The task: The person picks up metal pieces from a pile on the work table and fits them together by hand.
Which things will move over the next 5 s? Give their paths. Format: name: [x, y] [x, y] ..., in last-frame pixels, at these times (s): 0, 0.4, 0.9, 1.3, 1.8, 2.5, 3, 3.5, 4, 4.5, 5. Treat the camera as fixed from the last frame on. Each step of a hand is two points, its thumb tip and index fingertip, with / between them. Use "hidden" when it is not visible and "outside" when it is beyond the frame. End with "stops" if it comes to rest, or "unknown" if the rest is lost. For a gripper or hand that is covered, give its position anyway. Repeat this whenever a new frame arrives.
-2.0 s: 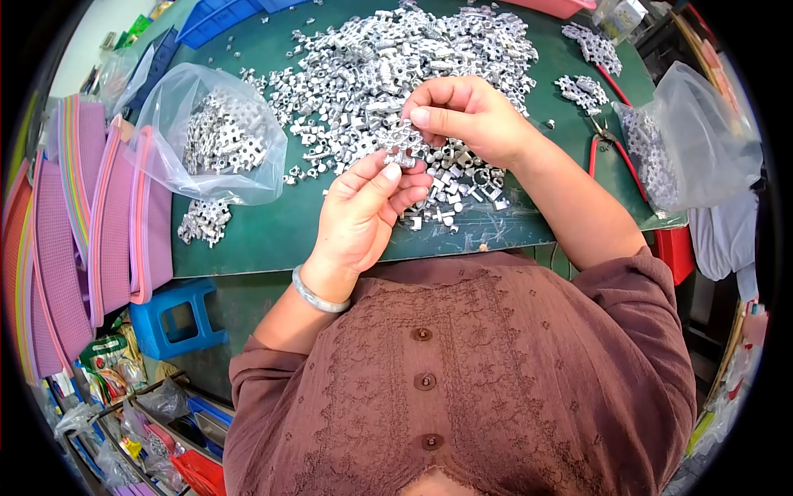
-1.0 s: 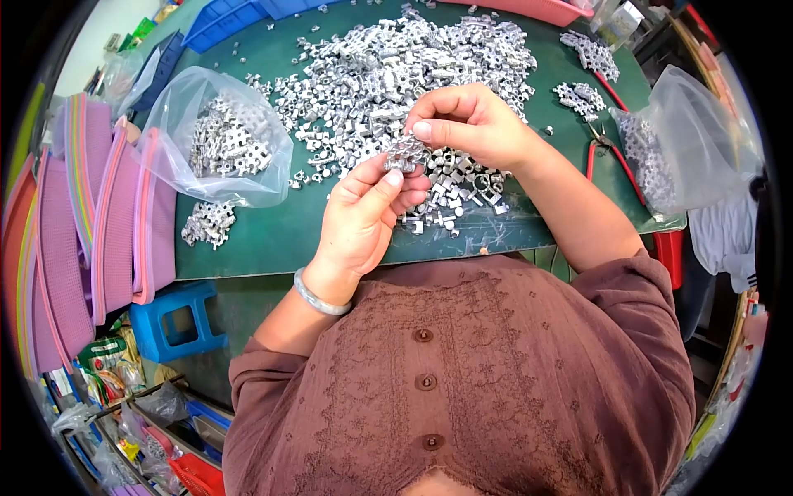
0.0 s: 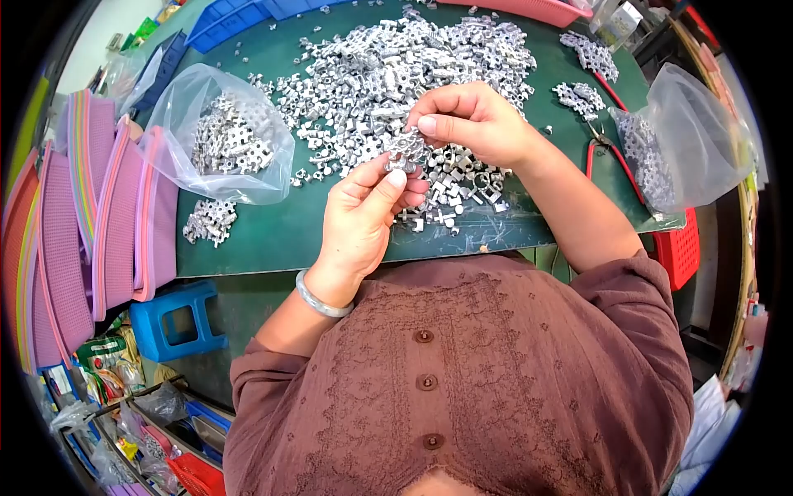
grey cast metal piece: [408, 151] [406, 149] [406, 149] [407, 148] [569, 65] hidden hidden hidden hidden hidden hidden
grey cast metal piece: hidden hidden hidden hidden hidden hidden hidden [390, 133] [395, 143] [394, 138] [408, 143]
left hand: [397, 172]/[407, 154] [394, 173]/[408, 159] [393, 172]/[408, 159] [394, 173]/[408, 159] [397, 175]/[407, 156] [367, 175]/[375, 157] [359, 174]/[368, 156] [385, 144]/[386, 125] [388, 152]/[387, 130] [388, 150]/[385, 139] [392, 153]/[397, 142]
right hand: [422, 123]/[411, 129] [422, 125]/[410, 127] [422, 124]/[410, 127] [422, 123]/[412, 126] [595, 67]/[597, 59] [584, 62]/[577, 40] [396, 91]/[388, 67] [413, 144]/[406, 116] [421, 149]/[417, 126] [416, 154]/[404, 122] [420, 123]/[412, 128]

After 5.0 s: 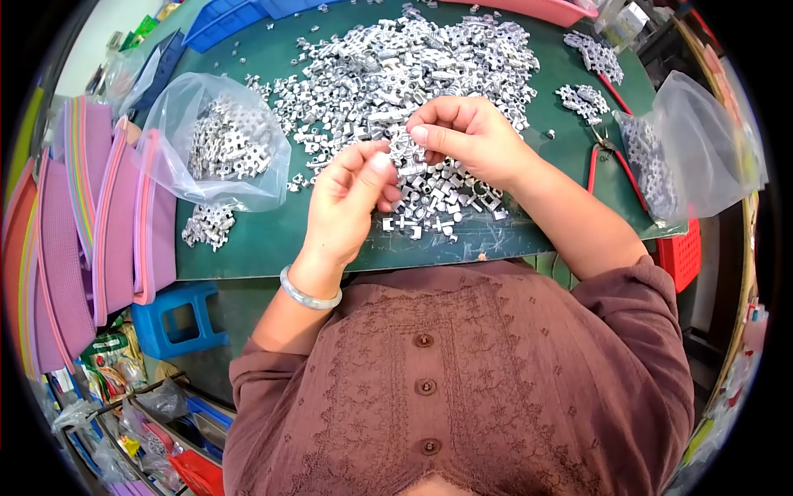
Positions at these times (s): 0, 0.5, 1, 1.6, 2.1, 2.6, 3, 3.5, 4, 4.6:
left hand: [388, 162]/[394, 150] [412, 181]/[411, 174] [417, 186]/[413, 181] [414, 186]/[410, 179] [407, 183]/[405, 176] [406, 180]/[407, 174] [406, 182]/[409, 174] [407, 182]/[408, 172] [405, 180]/[396, 164] [407, 186]/[394, 162]

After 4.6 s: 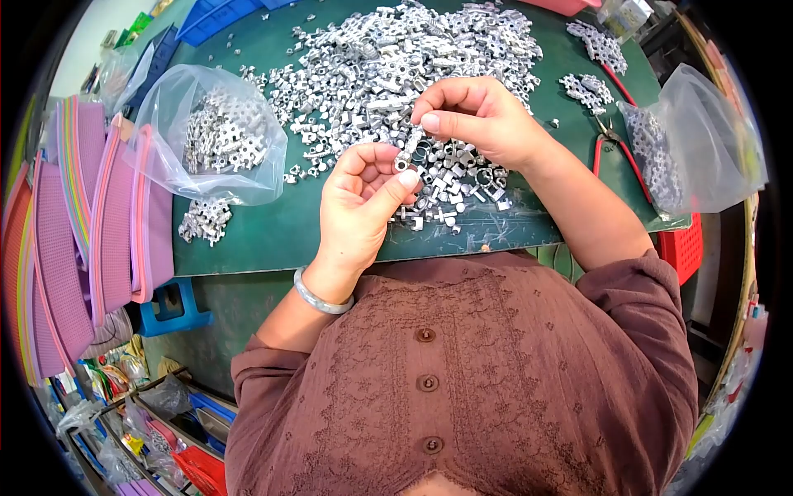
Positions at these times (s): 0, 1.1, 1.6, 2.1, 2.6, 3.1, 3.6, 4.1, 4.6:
grey cast metal piece: [409, 149] [418, 146] [421, 145] [423, 146] [424, 148] [425, 149] [342, 127] hidden hidden
left hand: [408, 175]/[394, 151] [415, 175]/[394, 144] [417, 174]/[396, 140] [421, 173]/[400, 140] [422, 178]/[407, 141] [419, 178]/[410, 152] [347, 152]/[330, 138] [282, 149]/[288, 125] [367, 167]/[355, 145]
right hand: [427, 122]/[418, 120] [433, 118]/[412, 117] [434, 118]/[413, 114] [434, 121]/[415, 114] [433, 120]/[414, 113] [435, 119]/[414, 116] [432, 113]/[411, 108] [401, 148]/[386, 134] [402, 157]/[388, 134]

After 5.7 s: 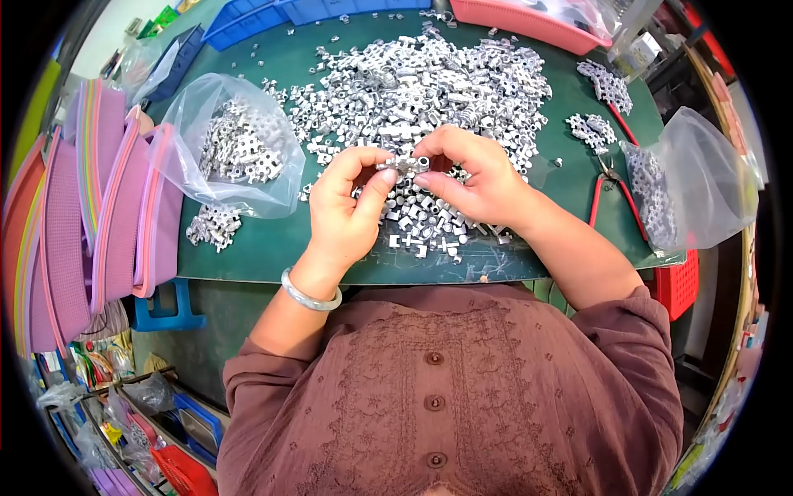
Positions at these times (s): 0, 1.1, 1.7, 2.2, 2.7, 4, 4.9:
grey cast metal piece: [404, 165] [430, 174] [426, 171] stops
left hand: [388, 173]/[388, 160] [435, 199]/[433, 188] [429, 197]/[417, 188] [422, 198]/[408, 186] [420, 196]/[410, 183] [419, 191]/[420, 185] [421, 194]/[421, 188]
right hand: [425, 179]/[425, 158] [441, 149]/[435, 149] [447, 147]/[437, 146] [444, 152]/[434, 147] [443, 152]/[438, 153] [445, 148]/[434, 149] [441, 148]/[426, 147]

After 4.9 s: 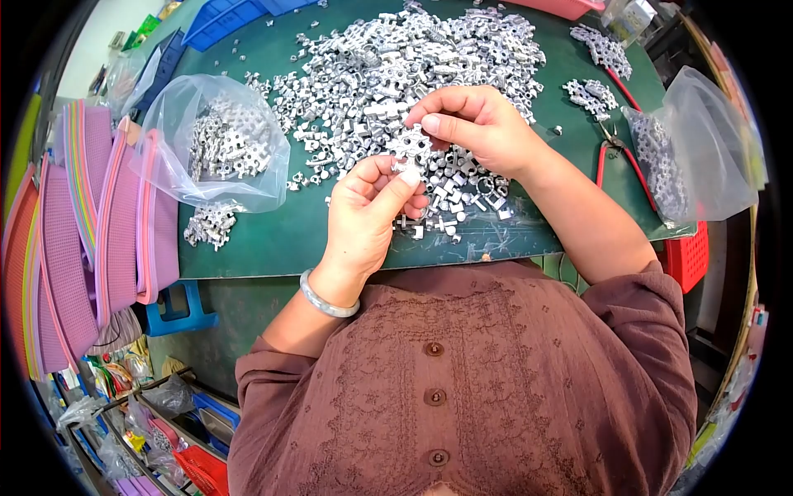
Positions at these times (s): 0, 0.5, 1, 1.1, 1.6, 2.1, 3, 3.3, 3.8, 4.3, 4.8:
left hand: [409, 173]/[410, 166] [411, 175]/[415, 167] [404, 174]/[413, 171] [405, 175]/[414, 172] [407, 177]/[413, 170] [406, 177]/[415, 173] [412, 179]/[417, 175] [414, 180]/[419, 176] [418, 181]/[421, 177] [416, 180]/[420, 176] [422, 178]/[404, 149]
right hand: [426, 122]/[410, 122] [428, 121]/[413, 124] [426, 121]/[413, 126] [426, 121]/[413, 126] [425, 123]/[412, 127] [423, 126]/[414, 134] [424, 127]/[412, 132] [425, 128]/[412, 132] [423, 129]/[411, 134] [424, 128]/[411, 132] [423, 128]/[426, 135]

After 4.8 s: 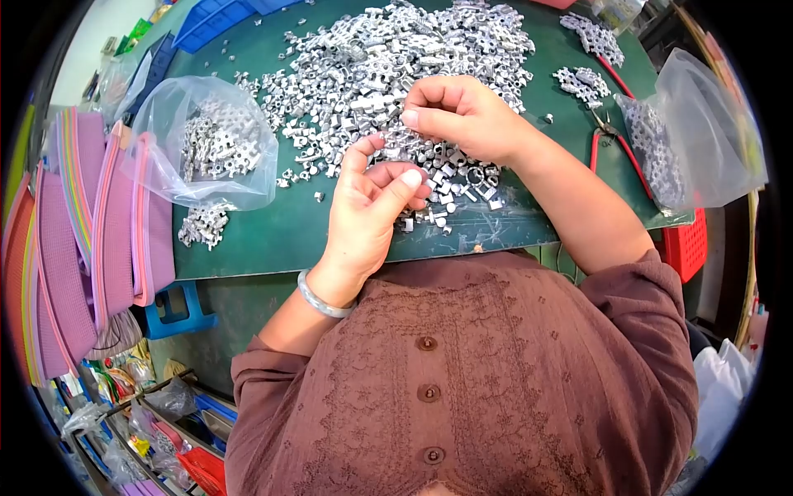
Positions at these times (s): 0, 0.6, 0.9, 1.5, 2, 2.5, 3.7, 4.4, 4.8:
left hand: [408, 169]/[390, 142] [397, 165]/[401, 158] [396, 167]/[400, 159] [402, 169]/[404, 163] [400, 171]/[403, 165] [399, 172]/[401, 163] [359, 183]/[365, 167] [354, 180]/[360, 165] [381, 150]/[382, 132]
right hand: [407, 119]/[411, 127] [407, 115]/[412, 128] [408, 117]/[416, 130] [409, 116]/[417, 131] [408, 114]/[414, 131] [409, 119]/[413, 132] [608, 22]/[610, 27] [395, 74]/[378, 51] [427, 120]/[398, 90]

